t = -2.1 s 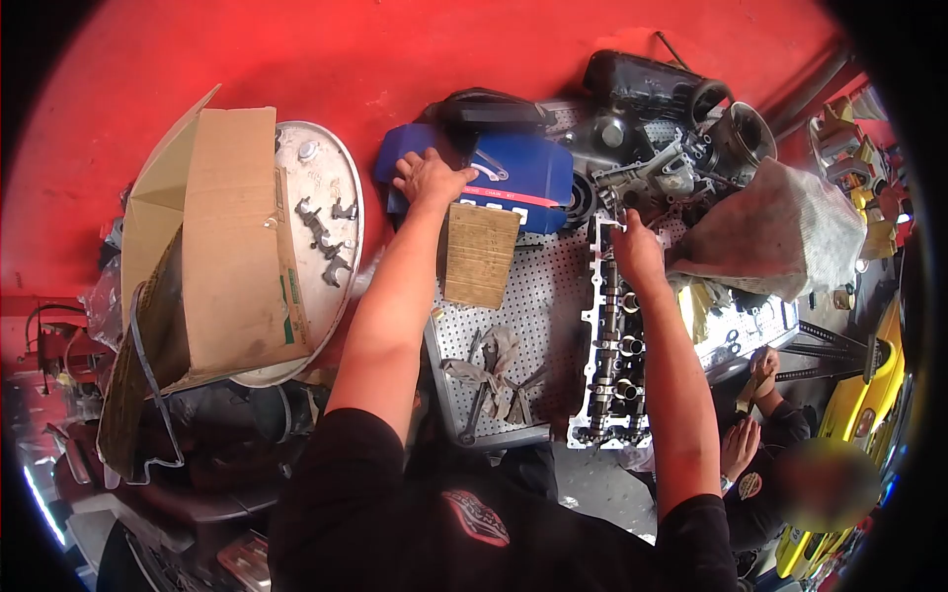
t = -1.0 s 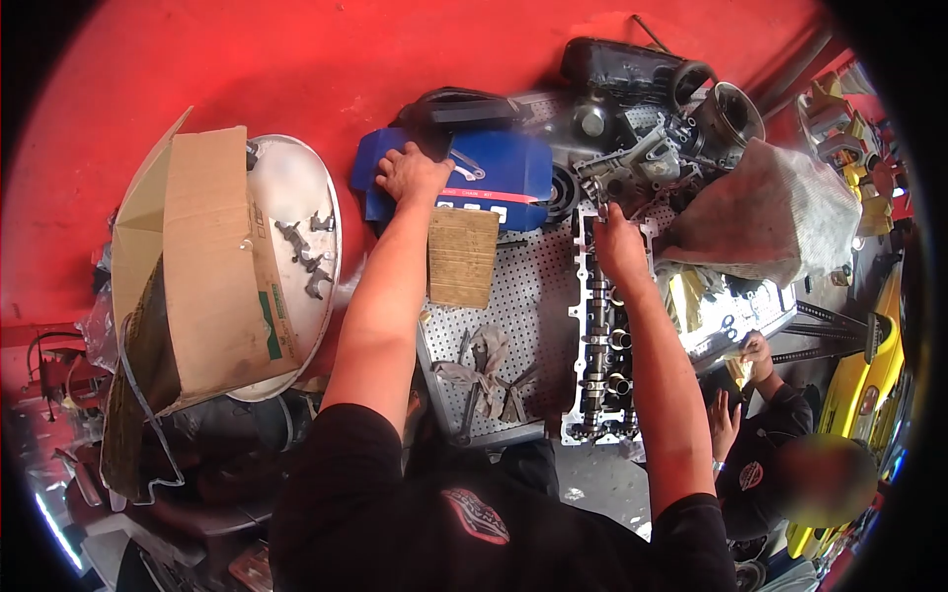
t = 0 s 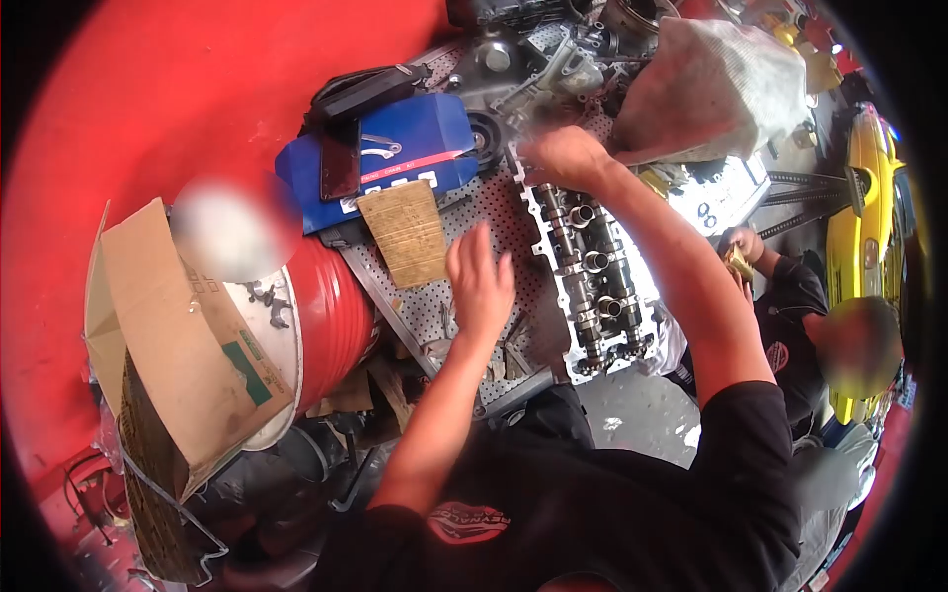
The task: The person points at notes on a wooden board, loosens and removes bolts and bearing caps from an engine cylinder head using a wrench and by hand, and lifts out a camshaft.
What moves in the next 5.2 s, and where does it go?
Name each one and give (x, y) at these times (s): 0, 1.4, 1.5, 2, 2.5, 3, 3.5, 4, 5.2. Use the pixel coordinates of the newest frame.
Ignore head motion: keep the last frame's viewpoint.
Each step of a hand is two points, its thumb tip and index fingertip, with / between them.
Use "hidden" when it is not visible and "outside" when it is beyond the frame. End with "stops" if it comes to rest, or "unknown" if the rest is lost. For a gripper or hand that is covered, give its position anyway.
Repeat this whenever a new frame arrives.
chrome L-handle socket wrench: hidden hidden hidden (531, 147) (533, 157) (519, 153) (506, 150) (545, 151) (541, 143)
left hand: (505, 258)/(485, 223) (587, 152)/(578, 148) (574, 131)/(556, 134) (545, 106)/(522, 113) (532, 205)/(540, 186) (583, 201)/(581, 192) (494, 125)/(485, 143) (530, 150)/(545, 139) (525, 161)/(523, 164)
right hand: (531, 181)/(531, 158) (516, 172)/(517, 158) (517, 168)/(516, 159) (526, 158)/(526, 161) (527, 153)/(527, 157) (517, 159)/(521, 152) (527, 150)/(523, 160) (557, 140)/(558, 152) (550, 140)/(552, 141)

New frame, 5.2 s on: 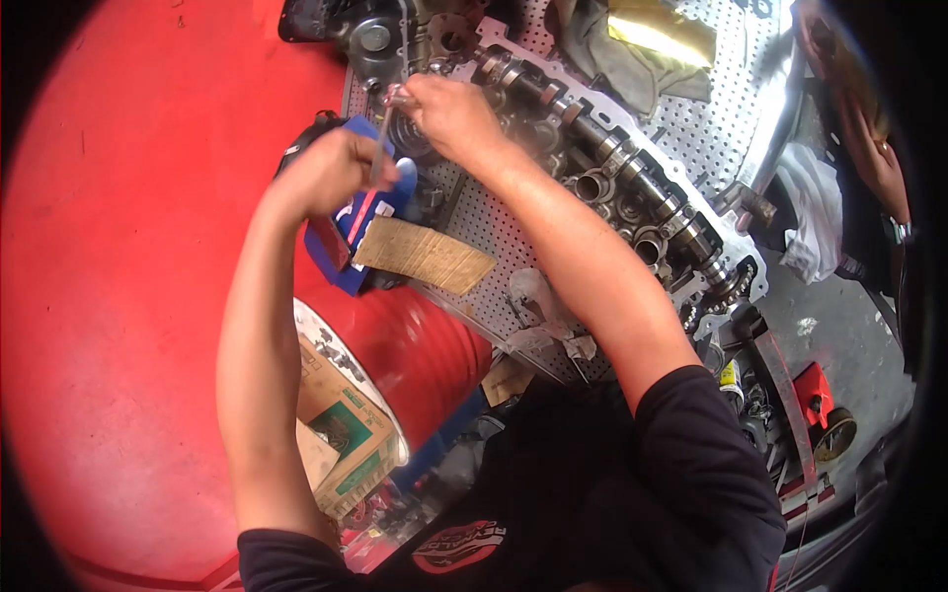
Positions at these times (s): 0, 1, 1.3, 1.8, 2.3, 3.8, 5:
chrome L-handle socket wrench: (387, 121) (374, 160) (376, 145) (381, 133) (377, 162) (401, 176) (602, 452)
left hand: (375, 166)/(389, 161) (367, 165)/(360, 144) (370, 157)/(361, 139) (355, 122)/(372, 111) (366, 184)/(381, 181) (387, 220)/(407, 196) (457, 120)/(452, 127)
right hand: (398, 104)/(410, 97) (386, 150)/(393, 144) (384, 141)/(397, 135) (392, 143)/(404, 139) (388, 141)/(399, 133) (383, 136)/(401, 136) (553, 439)/(572, 457)

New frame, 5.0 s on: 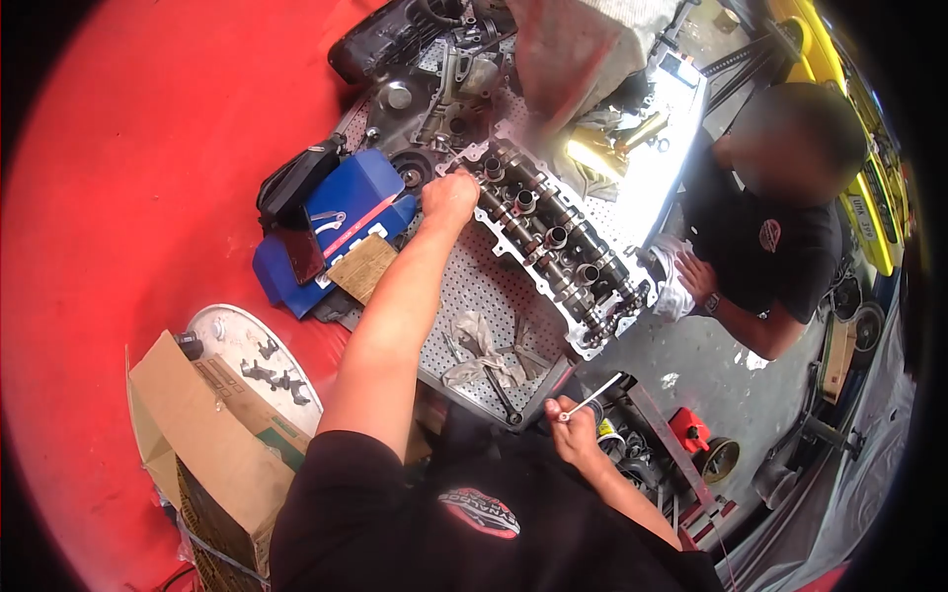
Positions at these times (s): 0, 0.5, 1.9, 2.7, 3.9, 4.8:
chrome L-handle socket wrench: (587, 401) (599, 369) (573, 414) (582, 425) (598, 424) (605, 418)
left hand: (473, 178)/(458, 184) (485, 174)/(477, 168) stops
right hand: (547, 402)/(559, 421) (576, 377)/(586, 397) (566, 426)/(574, 434) (570, 440)/(576, 447) (591, 433)/(589, 443) (601, 423)/(599, 436)

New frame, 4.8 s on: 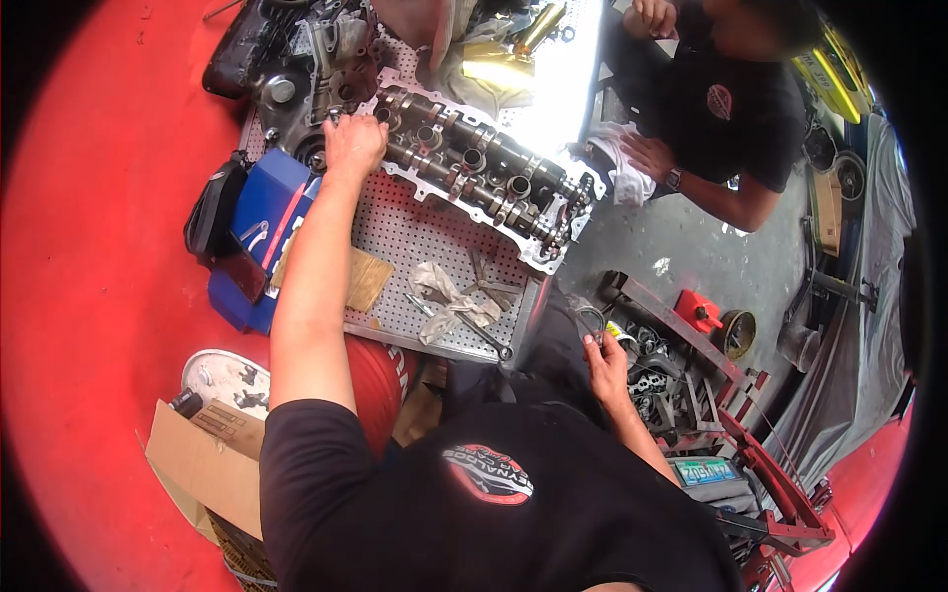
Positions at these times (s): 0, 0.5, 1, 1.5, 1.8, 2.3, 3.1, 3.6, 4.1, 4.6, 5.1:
chrome L-handle socket wrench: (590, 329) (588, 328) (587, 327) (576, 326) (529, 307) (456, 282) (432, 205) (425, 180) (421, 197) (418, 212) (410, 207)
left hand: (381, 129)/(367, 123) (382, 125)/(367, 121) (347, 151)/(338, 152) (423, 224)/(422, 228) (440, 259)/(431, 230) (442, 305)/(435, 284) (428, 212)/(421, 194) (466, 217)/(459, 196) (436, 161)/(426, 177) (382, 192)/(386, 213) (463, 160)/(453, 152)
right hand: (586, 336)/(589, 350) (585, 337)/(589, 352) (583, 335)/(587, 347) (577, 338)/(581, 350) (532, 339)/(530, 322) (454, 296)/(433, 274) (439, 206)/(424, 189) (437, 210)/(428, 194) (432, 208)/(420, 196) (416, 199)/(431, 209) (416, 209)/(423, 212)

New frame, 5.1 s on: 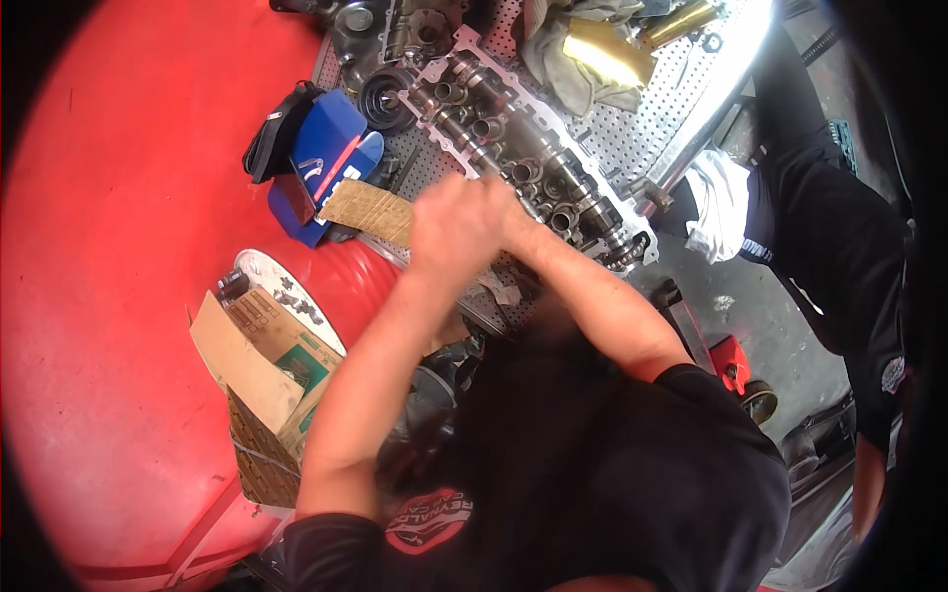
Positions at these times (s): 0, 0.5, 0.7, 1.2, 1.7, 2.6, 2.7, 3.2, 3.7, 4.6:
chrome L-handle socket wrench: (436, 215) (431, 207) (443, 222) (456, 225) (469, 229) (442, 246) (463, 237) (485, 236) (510, 235) (485, 245)
left hand: (489, 200)/(481, 188) (431, 238)/(434, 217) (423, 233)/(421, 220) (480, 187)/(475, 181) (478, 264)/(494, 247) (424, 262)/(438, 256) (464, 275)/(487, 269) (464, 267)/(507, 251) (509, 268)/(562, 270) (460, 267)/(471, 259)
right hand: (444, 215)/(455, 214) (447, 216)/(442, 214) (451, 216)/(442, 214) (446, 217)/(456, 214) (443, 212)/(443, 209) (446, 221)/(445, 210) (442, 216)/(442, 204) (440, 208)/(441, 205) (478, 255)/(479, 248) (499, 243)/(504, 240)

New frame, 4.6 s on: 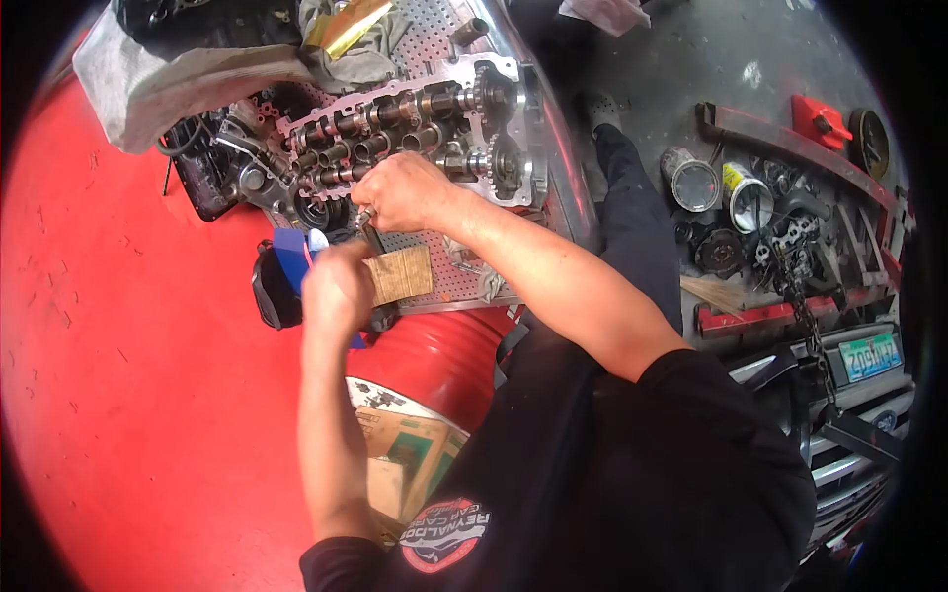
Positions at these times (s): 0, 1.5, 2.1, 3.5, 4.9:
chrome L-handle socket wrench: (363, 226) (400, 243) (353, 207) (320, 225) (314, 210)
left hand: (355, 260)/(367, 247) (437, 278)/(443, 249) (361, 248)/(374, 205) (338, 239)/(347, 258) (303, 238)/(321, 219)
right hand: (378, 213)/(378, 207) (375, 229)/(378, 224) (384, 222)/(391, 218) (328, 215)/(329, 208) (335, 206)/(335, 201)

